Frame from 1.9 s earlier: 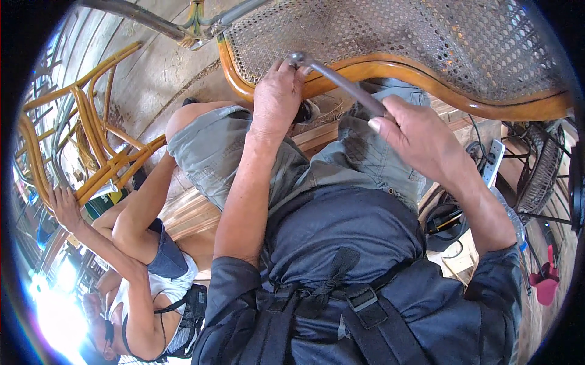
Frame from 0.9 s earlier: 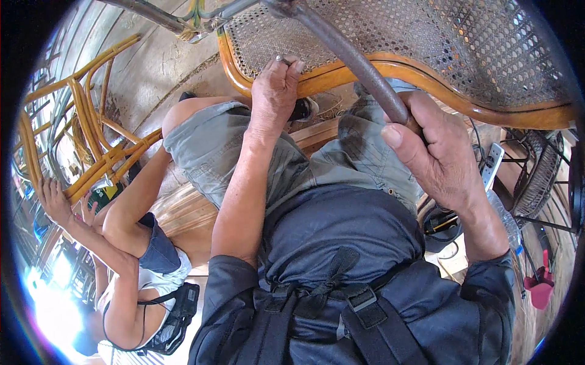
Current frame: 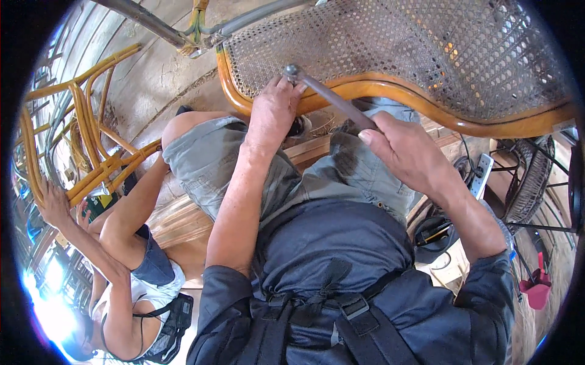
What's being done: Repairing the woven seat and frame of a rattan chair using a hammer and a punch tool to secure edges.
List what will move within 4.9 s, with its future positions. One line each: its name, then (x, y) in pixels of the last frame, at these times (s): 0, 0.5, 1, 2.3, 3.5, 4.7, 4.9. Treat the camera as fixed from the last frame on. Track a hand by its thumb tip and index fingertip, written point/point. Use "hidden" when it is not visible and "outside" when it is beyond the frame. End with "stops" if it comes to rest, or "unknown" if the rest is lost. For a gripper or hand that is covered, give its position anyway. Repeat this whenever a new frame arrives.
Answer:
metal hammer with black wrapped grip: (358, 119) (382, 100) (375, 108) (389, 123) (394, 120) (389, 115) (385, 113)
thin metal punch: (294, 81) (278, 80) (290, 83) (299, 144) hidden (319, 138) (298, 73)
left hand: (300, 92)/(299, 85) (291, 83)/(287, 83) (302, 87)/(297, 86) (286, 129)/(296, 132) (280, 102)/(300, 89) (336, 130)/(334, 129) (316, 76)/(316, 76)
right hand: (365, 141)/(379, 132) (383, 130)/(392, 132) (376, 136)/(388, 129) (385, 131)/(391, 146) (387, 131)/(394, 141) (385, 126)/(391, 142) (381, 125)/(387, 139)

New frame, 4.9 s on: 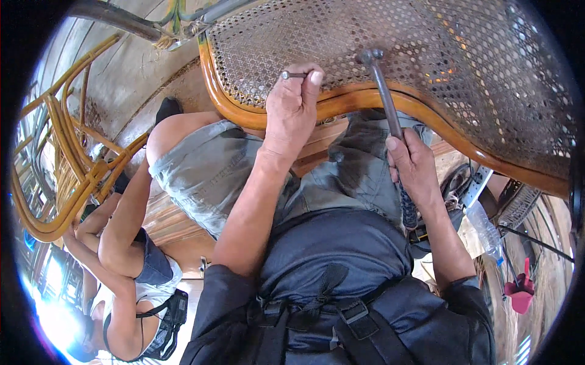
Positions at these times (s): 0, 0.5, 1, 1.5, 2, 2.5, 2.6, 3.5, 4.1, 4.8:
metal hammer with black wrapped grip: (394, 124) (400, 138) (403, 144) (413, 138) (413, 153) (427, 135) (426, 133) (439, 132) stops
thin metal punch: (298, 75) (321, 77) (323, 78) (322, 71) (336, 70) (328, 63) (332, 65) (323, 59) (344, 67) (344, 62)
left hand: (320, 79)/(319, 78) (329, 81)/(324, 78) (333, 84)/(322, 77) (335, 77)/(330, 75) (341, 81)/(330, 76) (345, 71)/(332, 70) (347, 74)/(335, 72) (342, 67)/(335, 63) (357, 76)/(348, 72) (361, 70)/(351, 68)
right hand: (389, 139)/(393, 151) (392, 161)/(405, 161) (400, 170)/(416, 162) (410, 170)/(425, 167) (409, 183)/(421, 165) (420, 164)/(425, 160) (419, 163)/(426, 157) (431, 164)/(441, 163) (429, 174)/(439, 164) (433, 163)/(443, 164)

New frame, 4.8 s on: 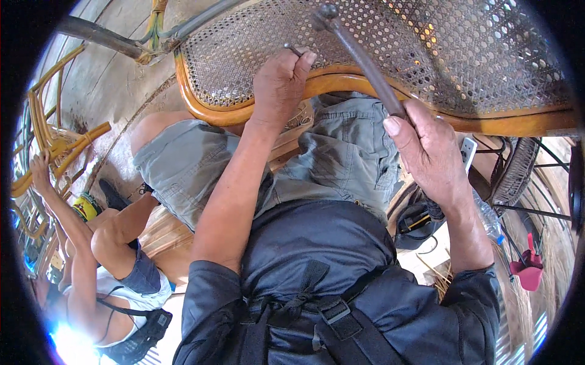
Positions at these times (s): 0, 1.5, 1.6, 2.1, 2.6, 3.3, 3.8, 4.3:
metal hammer with black wrapped grip: (388, 96) (409, 86) (402, 92) (395, 95) (392, 102) (387, 97) (365, 79) (374, 78)
thin metal punch: (297, 53) (307, 52) (310, 54) (310, 54) (315, 58) (215, 51) outside (249, 19)
left hand: (313, 57)/(306, 59) (319, 55)/(313, 54) (322, 58)/(316, 55) (324, 60)/(316, 60) (328, 64)/(317, 62) (226, 43)/(232, 47) outside/(256, 4) (255, 16)/(253, 16)
right hand: (387, 121)/(404, 126) (408, 113)/(419, 123) (403, 117)/(415, 125) (396, 122)/(409, 126) (392, 127)/(410, 126) (384, 111)/(393, 120) (360, 93)/(373, 102) (365, 87)/(368, 94)

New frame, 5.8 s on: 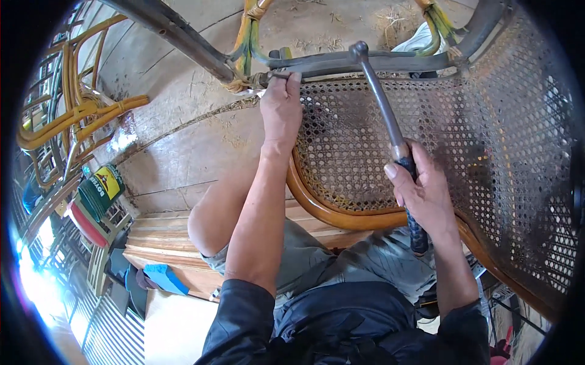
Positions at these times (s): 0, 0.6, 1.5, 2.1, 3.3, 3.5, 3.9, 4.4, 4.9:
metal hammer with black wrapped grip: (396, 137) (375, 123) (370, 116) (378, 119) (388, 111) (399, 119) (393, 121) (400, 120) (381, 128)
thin metal punch: (283, 76) (293, 73) (301, 73) (287, 74) (287, 72) (301, 69) (309, 70) (304, 68) (316, 70)
left hand: (297, 76)/(293, 78) (304, 75)/(297, 81) (312, 76)/(304, 78) (298, 74)/(292, 81) (303, 73)/(297, 77) (314, 70)/(308, 76) (320, 72)/(313, 74) stops
right hand: (387, 167)/(394, 155) (370, 149)/(378, 140) (362, 133)/(378, 137) (373, 135)/(387, 142) (378, 130)/(391, 140) (395, 135)/(401, 147) (390, 138)/(399, 148) (393, 136)/(404, 143) (378, 144)/(394, 148)

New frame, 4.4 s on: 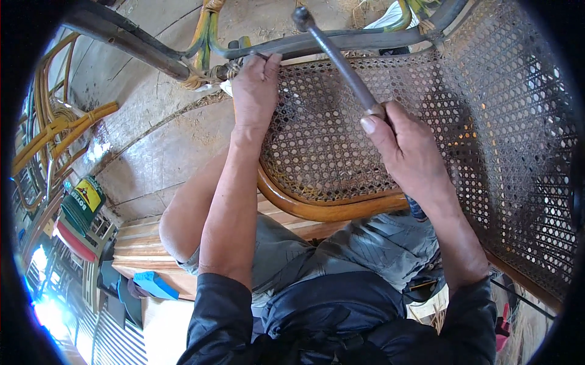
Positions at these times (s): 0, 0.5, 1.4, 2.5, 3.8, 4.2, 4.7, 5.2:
metal hammer with black wrapped grip: (368, 102) (346, 113) (372, 109) (375, 107) (383, 107) (381, 113) (390, 114) (386, 111)
thin metal punch: (263, 57) (276, 58) (273, 57) (281, 54) (293, 54) (302, 54) (290, 133) (266, 72)
left hand: (282, 60)/(276, 61) (284, 61)/(278, 60) (287, 58)/(283, 62) (293, 56)/(287, 59) (305, 56)/(298, 56) (311, 57)/(301, 58) (304, 124)/(301, 119) (286, 69)/(283, 70)
right hand: (361, 121)/(375, 127) (343, 132)/(362, 134) (369, 129)/(378, 135) (371, 126)/(381, 136) (378, 126)/(388, 136) (373, 130)/(383, 133) (390, 122)/(386, 136) (387, 124)/(386, 135)

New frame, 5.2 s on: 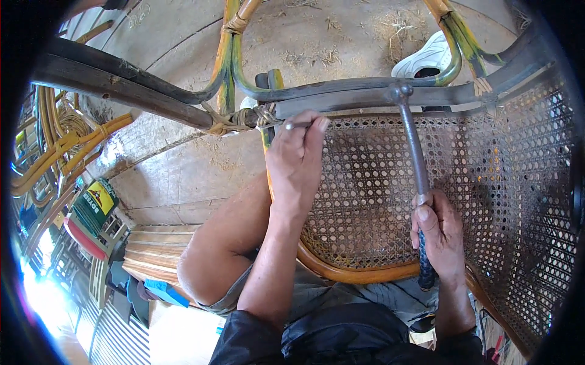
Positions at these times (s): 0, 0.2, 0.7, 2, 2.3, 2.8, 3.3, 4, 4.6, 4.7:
metal hammer with black wrapped grip: (422, 187) (418, 183) (421, 181) (452, 195) (451, 192) (450, 190) (447, 188) (445, 188) (451, 194) (452, 195)
thin metal punch: (301, 124) (314, 121) (316, 111) (247, 152) (244, 154) (238, 157) (232, 161) (361, 98) stops
left hand: (323, 124)/(320, 123) (328, 119)/(324, 117) (332, 112)/(325, 112) (240, 144)/(255, 142) (265, 154)/(284, 152) (266, 161)/(285, 159) (236, 152)/(252, 147) (375, 107)/(366, 104) stops
right hand: (421, 205)/(417, 210) (415, 205)/(413, 207) (416, 208)/(419, 203) (450, 211)/(440, 215) (448, 206)/(439, 211) (444, 201)/(438, 207) (442, 205)/(438, 207) (435, 213)/(442, 206) (437, 223)/(447, 214) (441, 224)/(448, 216)

